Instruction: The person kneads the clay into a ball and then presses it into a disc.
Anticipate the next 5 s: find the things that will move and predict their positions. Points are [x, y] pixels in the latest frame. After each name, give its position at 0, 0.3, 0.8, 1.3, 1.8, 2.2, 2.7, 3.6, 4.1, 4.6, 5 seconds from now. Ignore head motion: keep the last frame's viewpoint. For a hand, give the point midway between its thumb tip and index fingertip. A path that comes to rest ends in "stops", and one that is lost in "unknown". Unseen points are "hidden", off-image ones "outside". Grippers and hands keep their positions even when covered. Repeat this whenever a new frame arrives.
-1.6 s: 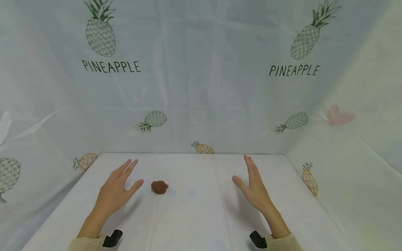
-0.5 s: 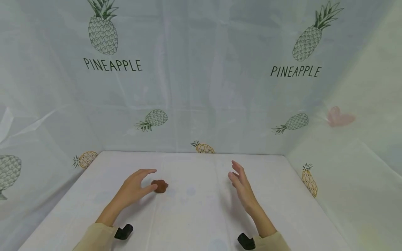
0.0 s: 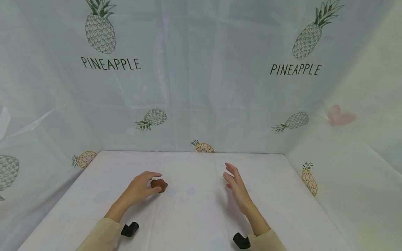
brown lump of clay: [160, 185] [160, 185] [160, 185] [160, 184] [160, 184] [163, 181] [175, 180] [196, 179] [203, 177] [210, 176] [212, 173]
left hand: [160, 185] [162, 187] [162, 188] [163, 187] [163, 186] [166, 182] [179, 181] [201, 180] [208, 177] [215, 176] [217, 174]
right hand: [226, 169] [225, 170] [224, 170] [223, 171] [223, 171] [224, 170] [225, 166] [227, 159] [232, 155] [234, 153] [237, 150]

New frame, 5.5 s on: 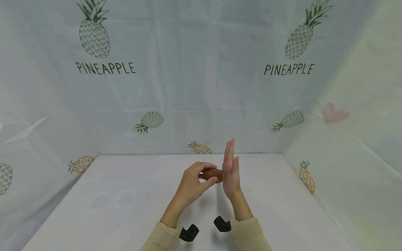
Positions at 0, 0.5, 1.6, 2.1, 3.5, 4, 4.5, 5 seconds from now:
brown lump of clay: [213, 175] [216, 177] [212, 180] [211, 183] [205, 185] [206, 188] [200, 190] [211, 190]
left hand: [217, 175] [220, 178] [218, 174] [208, 167] [185, 155] [187, 159] [181, 156] [192, 162]
right hand: [237, 148] [236, 149] [231, 149] [226, 151] [221, 153] [220, 153] [216, 157] [229, 151]

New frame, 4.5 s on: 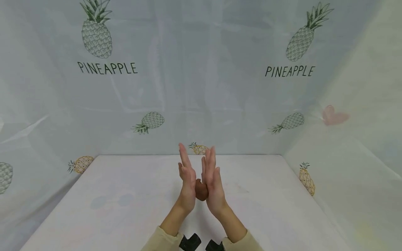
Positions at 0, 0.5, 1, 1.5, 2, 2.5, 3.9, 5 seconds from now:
brown lump of clay: [201, 190] [213, 190] [203, 189] [216, 191] [197, 191] [209, 190] stops
left hand: [182, 157] [194, 162] [183, 158] [198, 165] [175, 156] [193, 161] [195, 161] [197, 164]
right hand: [217, 157] [231, 152] [219, 156] [235, 150] [211, 158] [227, 152] stops

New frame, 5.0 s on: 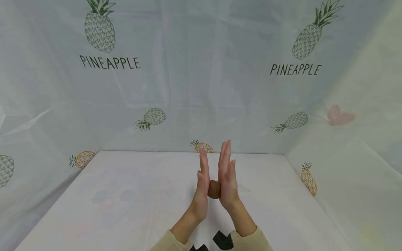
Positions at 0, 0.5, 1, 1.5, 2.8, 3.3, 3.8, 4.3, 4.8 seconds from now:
brown lump of clay: [214, 189] [205, 189] [202, 188] [215, 190] [197, 188] [211, 189] [207, 189] [204, 188] [213, 188]
left hand: [200, 162] [191, 157] [188, 155] [203, 161] [175, 150] [198, 158] [194, 156] [190, 153] [203, 160]
right hand: [233, 150] [218, 156] [218, 156] [234, 150] [210, 159] [226, 153] [218, 155] [218, 155] [228, 152]

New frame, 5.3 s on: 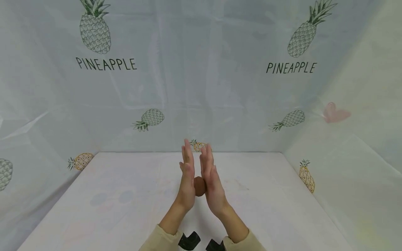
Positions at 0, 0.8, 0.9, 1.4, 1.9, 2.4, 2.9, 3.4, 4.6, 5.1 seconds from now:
brown lump of clay: [199, 186] [211, 187] [208, 187] [198, 184] [211, 186] [197, 187] [203, 187] [209, 187] [210, 187] [199, 187]
left hand: [187, 153] [203, 163] [199, 161] [184, 152] [200, 159] [183, 153] [190, 156] [200, 159] [200, 162] [187, 155]
right hand: [213, 155] [223, 150] [219, 152] [214, 154] [225, 150] [209, 156] [215, 154] [220, 151] [225, 151] [212, 156]

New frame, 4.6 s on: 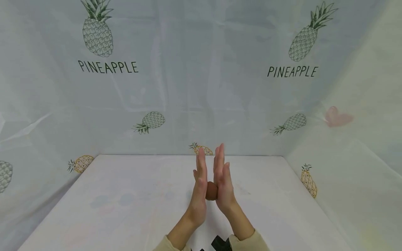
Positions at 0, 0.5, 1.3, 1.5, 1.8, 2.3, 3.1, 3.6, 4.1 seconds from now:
brown lump of clay: [211, 191] [200, 190] [213, 191] [206, 191] [195, 189] [213, 190] [197, 189] [214, 190] [196, 191]
left hand: [200, 165] [188, 158] [203, 166] [195, 161] [180, 155] [202, 165] [180, 155] [204, 165] [183, 155]
right hand: [226, 154] [213, 159] [229, 153] [218, 156] [211, 159] [231, 152] [211, 160] [229, 152] [206, 161]

